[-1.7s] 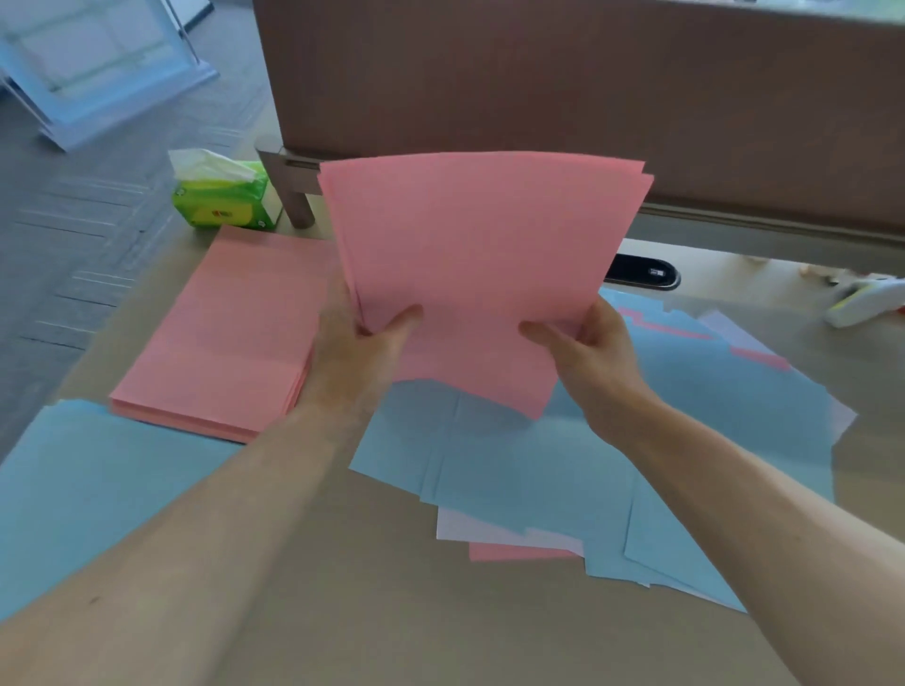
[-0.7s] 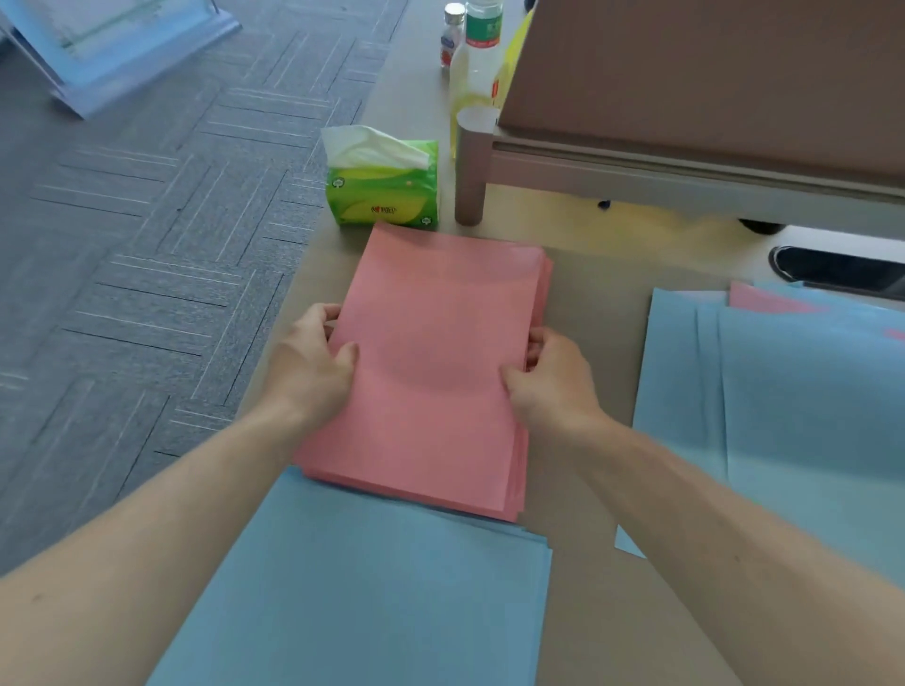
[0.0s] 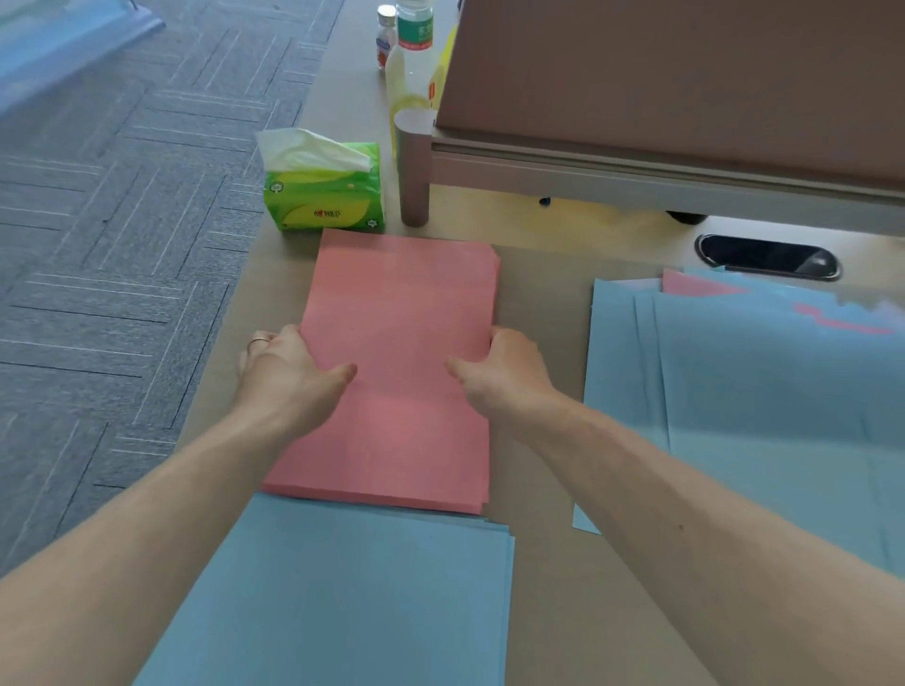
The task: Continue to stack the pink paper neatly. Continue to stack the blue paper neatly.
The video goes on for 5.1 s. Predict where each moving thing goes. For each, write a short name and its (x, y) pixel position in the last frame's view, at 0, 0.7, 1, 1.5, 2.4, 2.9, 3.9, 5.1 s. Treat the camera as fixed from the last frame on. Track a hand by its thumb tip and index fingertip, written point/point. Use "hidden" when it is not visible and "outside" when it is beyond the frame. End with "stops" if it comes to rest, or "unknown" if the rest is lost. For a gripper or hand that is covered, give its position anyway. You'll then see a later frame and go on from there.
bunch of pink paper sheets: (399, 361) (375, 357) stops
bunch of blue paper sheets: (771, 417) (771, 417) (771, 417) (772, 429) (696, 426) (716, 422) (708, 421) outside
left hand: (352, 362)/(305, 354) (725, 412)/(674, 351) (897, 494)/(843, 442) outside/(887, 482) (710, 468)/(677, 451) (724, 453)/(711, 455) (733, 417)/(698, 418) outside
right hand: (439, 355)/(469, 351) (829, 423)/(835, 384) outside outside (886, 435)/outside (839, 429)/(845, 413) (824, 433)/(824, 433) outside

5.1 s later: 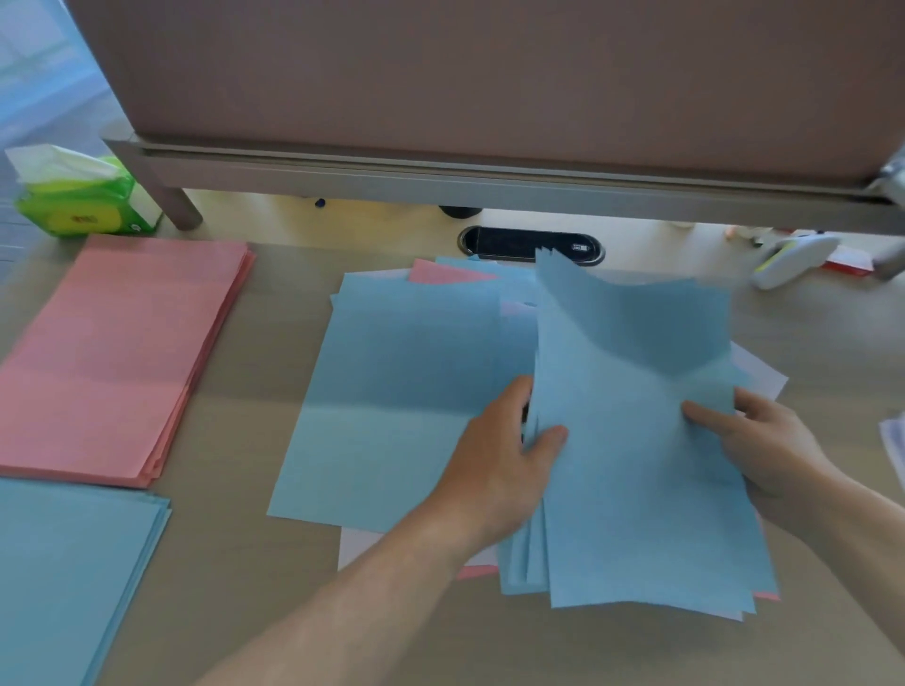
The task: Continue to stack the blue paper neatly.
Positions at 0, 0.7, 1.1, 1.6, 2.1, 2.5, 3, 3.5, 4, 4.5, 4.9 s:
bunch of blue paper sheets: (636, 438) (551, 417) (484, 425) (581, 425) (572, 439) (565, 426) (514, 279) (527, 265) (525, 276) (535, 279) (491, 310)
left hand: (562, 424)/(565, 403) (369, 419)/(313, 397) (368, 427)/(339, 418) (457, 393)/(417, 366) (535, 402)/(507, 411) (526, 412)/(544, 394) (475, 322)/(493, 279) (488, 301)/(460, 259) (486, 321)/(488, 281) (470, 342)/(480, 303) (377, 332)/(389, 293)
right hand: (678, 413)/(673, 398) (627, 380)/(620, 364) (580, 383)/(563, 372) (623, 407)/(631, 371) (649, 430)/(661, 392) (641, 422)/(667, 382) (630, 351)/(639, 315) (631, 321)/(650, 279) (661, 322)/(666, 279) (664, 336)/(666, 307) (580, 335)/(585, 317)

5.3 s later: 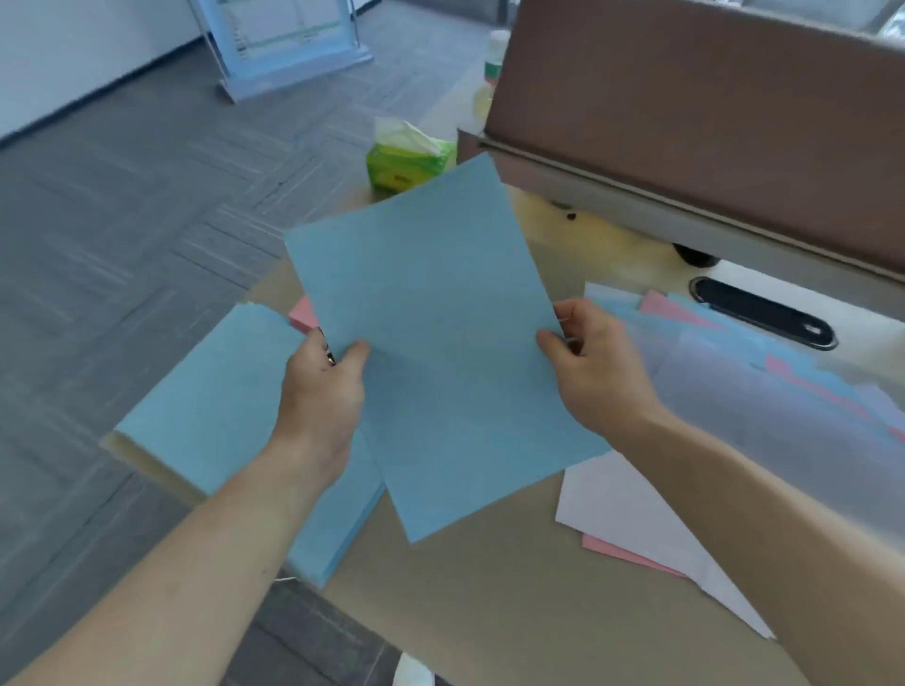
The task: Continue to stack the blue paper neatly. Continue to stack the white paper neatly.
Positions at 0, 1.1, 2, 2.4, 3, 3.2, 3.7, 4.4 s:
bunch of blue paper sheets: (445, 347) (333, 443) (269, 416) stops
bunch of white paper sheets: (749, 446) (749, 446) (749, 446) (749, 446) (772, 492) (792, 490) (718, 475) (646, 436)
left hand: (369, 344)/(376, 329) (186, 445)/(181, 490) (459, 444)/(454, 427) (691, 520)/(681, 488) (779, 530)/(770, 549) (723, 479)/(699, 502) (671, 472)/(633, 450) (591, 446)/(586, 426)
right hand: (545, 332)/(534, 327) (325, 369)/(330, 353) (557, 421)/(565, 386) (774, 549)/(790, 507) (787, 579)/(817, 528) (816, 574)/(852, 519) (786, 568)/(813, 521) (790, 549)/(822, 505)

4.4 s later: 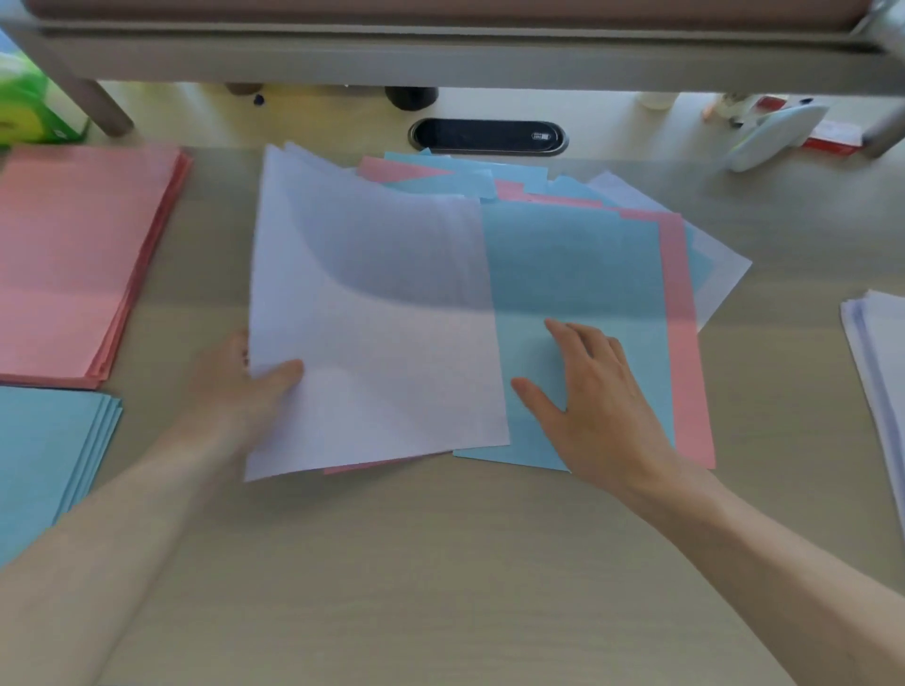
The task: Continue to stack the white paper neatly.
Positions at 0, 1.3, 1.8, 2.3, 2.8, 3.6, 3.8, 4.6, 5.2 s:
bunch of white paper sheets: (379, 322) (408, 109) (490, 157) outside outside outside (902, 353) stops
bunch of blue paper sheets: (566, 304) (566, 304) (566, 304) (566, 304) (566, 304) (566, 304) (566, 304) (566, 304) (477, 314)
left hand: (300, 362)/(294, 341) (302, 248)/(281, 189) (369, 212)/(388, 155) (785, 284)/(794, 293) outside outside outside/(902, 384) (486, 342)/(428, 304) (447, 320)/(422, 334)
right hand: (519, 378)/(550, 319) (488, 231)/(494, 179) (580, 245)/(568, 206) outside outside outside outside (628, 348)/(653, 285) (467, 384)/(511, 303)

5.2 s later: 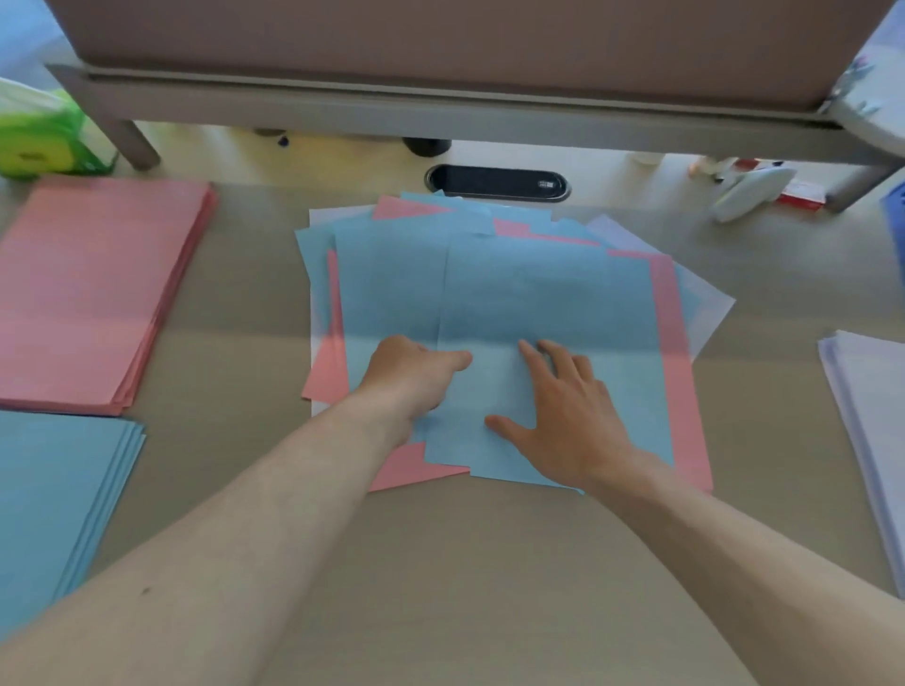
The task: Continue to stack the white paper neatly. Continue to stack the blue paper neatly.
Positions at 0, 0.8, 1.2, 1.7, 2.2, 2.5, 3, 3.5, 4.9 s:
bunch of blue paper sheets: (495, 347) (427, 339) (439, 339) (514, 339) (557, 369) (561, 369) (523, 275) (492, 205) (99, 512)
left hand: (470, 352)/(445, 364) (330, 351)/(329, 379) (353, 359)/(335, 387) (402, 347)/(377, 322) (503, 352)/(479, 350) (519, 346)/(494, 354) (469, 267)/(479, 254) (405, 260)/(417, 227) outside
right hand: (488, 412)/(527, 336) (504, 319)/(551, 296) (484, 317)/(513, 305) (584, 325)/(575, 337) (625, 360)/(638, 362) (618, 352)/(624, 351) (624, 290)/(615, 267) (569, 247)/(561, 213) outside

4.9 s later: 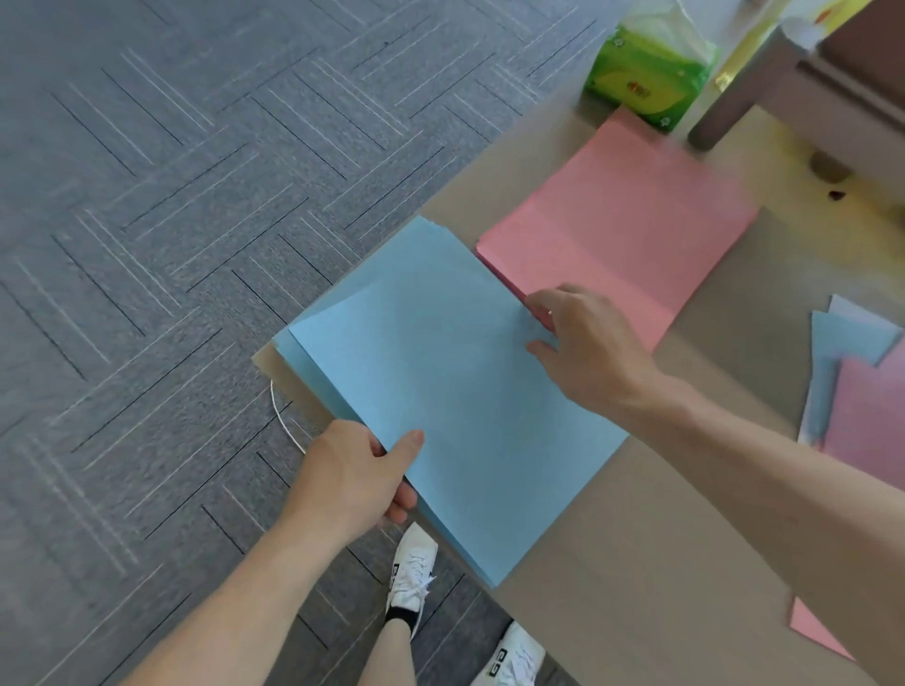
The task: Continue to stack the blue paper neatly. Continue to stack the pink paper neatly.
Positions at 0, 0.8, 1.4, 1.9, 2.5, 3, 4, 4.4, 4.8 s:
bunch of blue paper sheets: (452, 396) (419, 346) stops
bunch of pink paper sheets: (870, 431) (870, 431) (870, 431) outside outside outside outside outside outside
left hand: (419, 427)/(404, 488) (686, 393)/(650, 332) outside/(879, 438) outside outside outside outside outside outside
right hand: (539, 340)/(532, 312) (707, 354)/(726, 306) outside outside outside outside outside outside outside

